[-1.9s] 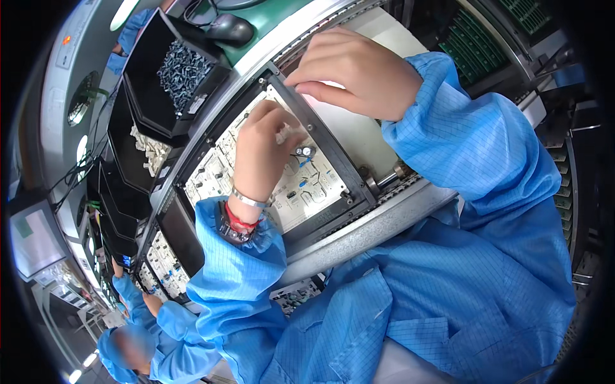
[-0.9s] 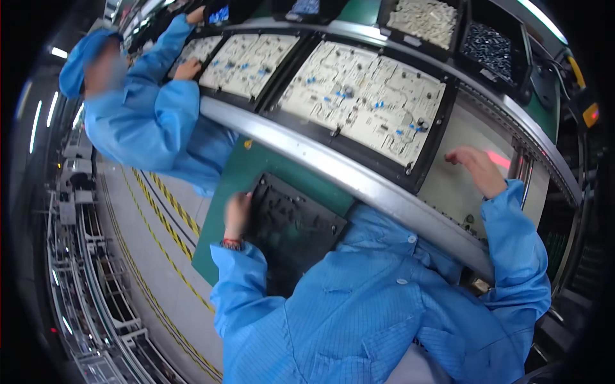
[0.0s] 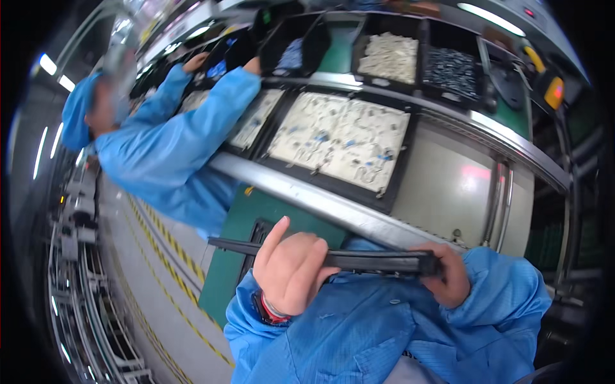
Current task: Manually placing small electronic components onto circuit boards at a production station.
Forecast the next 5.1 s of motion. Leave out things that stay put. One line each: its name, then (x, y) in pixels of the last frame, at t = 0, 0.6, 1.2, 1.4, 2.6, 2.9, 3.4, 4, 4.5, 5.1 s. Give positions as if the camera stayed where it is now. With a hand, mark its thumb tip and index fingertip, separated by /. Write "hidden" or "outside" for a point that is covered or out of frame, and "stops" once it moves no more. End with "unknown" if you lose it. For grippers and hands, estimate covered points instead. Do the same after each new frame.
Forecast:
black carrier pallet: (332, 259) (498, 212) (493, 191) (469, 198) stops
cream circuit board: hidden hidden hidden hidden hidden hidden outside (510, 262) (513, 210) (484, 197)
left hand: (342, 261)/(323, 238) (426, 169)/(433, 172) (427, 157)/(424, 140) (420, 161)/(415, 129) (408, 205)/(418, 148) (406, 199)/(420, 151) (398, 197)/(407, 149) (355, 207)/(376, 154) (400, 220)/(430, 173) (438, 186)/(457, 153)
right hand: (416, 295)/(415, 253) (551, 234)/(540, 235) (542, 207)/(535, 205) (560, 227)/(565, 218) unknown

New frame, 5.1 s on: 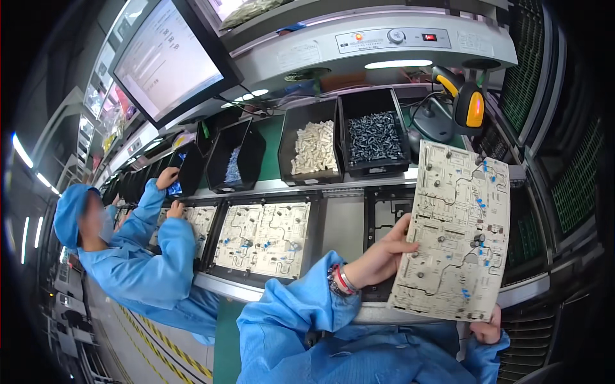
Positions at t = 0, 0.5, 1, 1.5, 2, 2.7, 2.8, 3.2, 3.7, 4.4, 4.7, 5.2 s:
cream circuit board: (454, 230) (434, 255) (465, 233) (454, 242) (438, 240) (432, 242) (430, 241) (428, 240) stops
left hand: (420, 244)/(426, 214) (394, 222)/(418, 221) (374, 234)/(358, 216) (387, 246)/(374, 213) (399, 283)/(410, 260) (383, 297)/(404, 262) (383, 297)/(402, 262) (371, 290)/(397, 262) (377, 269)/(393, 252) (379, 210)/(385, 194) (379, 212)/(383, 201) (382, 214)/(385, 203)
right hand: (476, 326)/(478, 295) (523, 232)/(507, 215) (530, 256)/(526, 239) (514, 258)/(513, 243) (496, 267)/(505, 240) (456, 285)/(453, 271) (455, 285)/(455, 273) (452, 282)/(453, 272) (490, 277)/(487, 256) (445, 203)/(440, 190) (428, 195)/(425, 192) (470, 186)/(467, 178)

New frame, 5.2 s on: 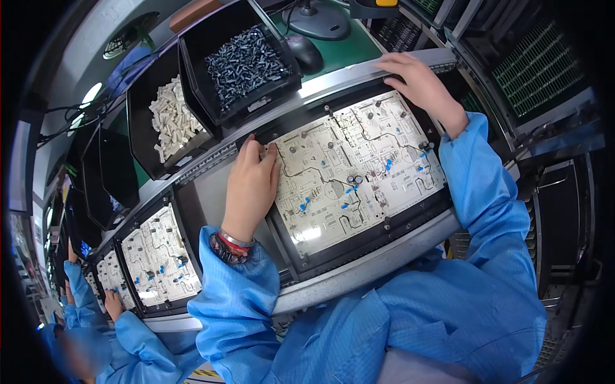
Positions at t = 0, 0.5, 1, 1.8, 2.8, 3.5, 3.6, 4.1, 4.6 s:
small white connector: hidden hidden (208, 122) (254, 165) (260, 168) (267, 165) (268, 164) (280, 166) (333, 166)
small black capacitor: hidden hidden hidden (257, 82) (274, 136) (319, 216) (320, 216) (313, 222) (313, 222)
left hand: (278, 164)/(275, 148) (276, 161)/(273, 145) (199, 132)/(207, 126) (250, 173)/(250, 166) (259, 176)/(258, 165) unknown
right hand: (388, 85)/(380, 75) (420, 76)/(418, 72) (285, 70)/(270, 67) (261, 78)/(255, 81) (282, 136)/(274, 134) (326, 216)/(318, 215) (328, 215)/(321, 213) (328, 199)/(306, 195) (267, 55)/(259, 54)

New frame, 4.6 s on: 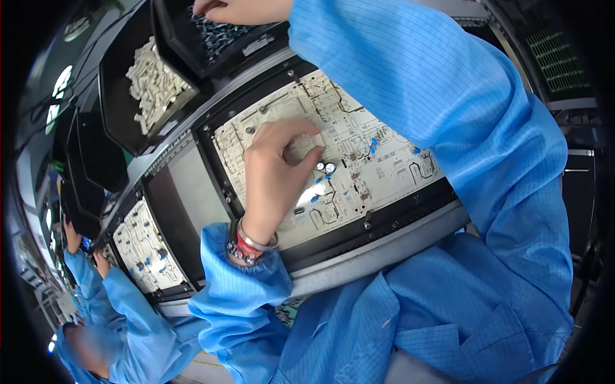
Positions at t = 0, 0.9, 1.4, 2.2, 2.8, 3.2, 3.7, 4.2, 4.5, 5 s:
black carrier pallet: (327, 161) (327, 161) (327, 161) (327, 161) (327, 161) (327, 161) (327, 161) (327, 161) (327, 161) (286, 173)
cream circuit board: (327, 157) (327, 157) (327, 157) (327, 157) (327, 157) (327, 157) (327, 157) (327, 157) (327, 157) (286, 169)
small white connector: hidden hidden hidden (187, 109) (239, 179) (236, 183) (242, 181) (356, 127) (347, 123) hidden
small black capacitor: hidden hidden outside (287, 77) (341, 170) (354, 173) (342, 179) (311, 186) stops
left hand: (313, 152)/(312, 133) (247, 104)/(247, 100) (202, 105)/(199, 106) (191, 131)/(183, 106) (235, 192)/(234, 165) (238, 199)/(231, 169) (243, 197)/(237, 167) (353, 149)/(350, 110) (344, 140)/(342, 111) (351, 135)/(353, 130)
right hand: (219, 9)/(212, 9) (252, 16)/(249, 16) (246, 5)/(241, 2) (281, 115)/(271, 107) (339, 192)/(331, 189) (350, 190)/(342, 188) (345, 195)/(337, 194) (394, 56)/(379, 38) (381, 62)/(368, 45) (381, 69)/(370, 57)

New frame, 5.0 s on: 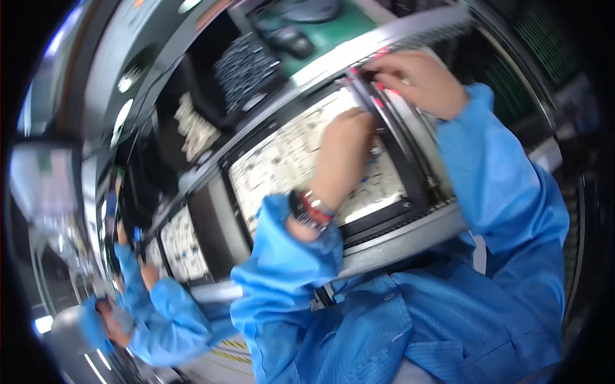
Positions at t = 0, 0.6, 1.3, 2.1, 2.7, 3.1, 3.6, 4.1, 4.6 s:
black carrier pallet: (317, 171) (288, 187) (267, 204) (262, 195) stops
cream circuit board: (317, 167) (287, 184) (264, 200) (261, 193) stops
black carrier pallet: (251, 380) (251, 380) (331, 314) (279, 368) (448, 145) (429, 121) (447, 118) stops
left hand: (368, 137)/(369, 132) (226, 267)/(222, 265) (285, 324)/(283, 330) (288, 372)/(239, 380) (355, 188)/(331, 150) (352, 163)/(328, 134) (381, 236)/(381, 183) (389, 261)/(404, 214) (385, 248)/(402, 210)
right hand: (382, 78)/(373, 69) (345, 123)/(368, 134) (314, 133)/(343, 139) (414, 295)/(388, 254) (524, 67)/(515, 79) (490, 55)/(484, 62) (579, 142)/(588, 120) unknown

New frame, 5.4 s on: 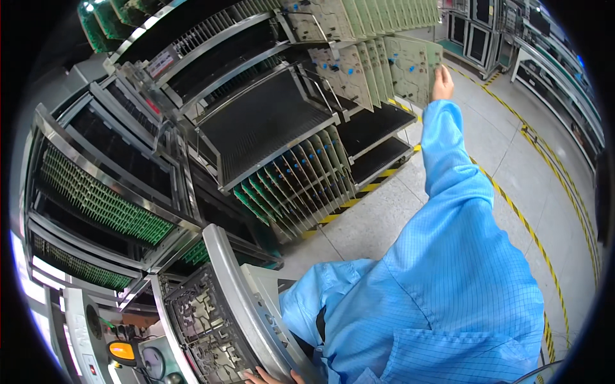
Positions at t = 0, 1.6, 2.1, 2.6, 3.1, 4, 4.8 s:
black carrier pallet: (207, 331) (207, 331) (207, 331) (207, 331) (207, 331) (207, 331) (227, 367)
cream circuit board: (415, 70) (179, 287) (204, 339) (203, 344) (219, 346) (218, 327) (221, 370)
left hand: (296, 369)/(258, 368) (293, 383)/outside outside (254, 376)/outside outside/(210, 379) outside/(224, 383) outside
right hand: (436, 68)/(438, 64) (238, 206)/(225, 205) (201, 277)/(197, 281) (225, 303)/(214, 296) (184, 252)/(185, 266) (204, 271)/(189, 268) (218, 305)/(201, 307)

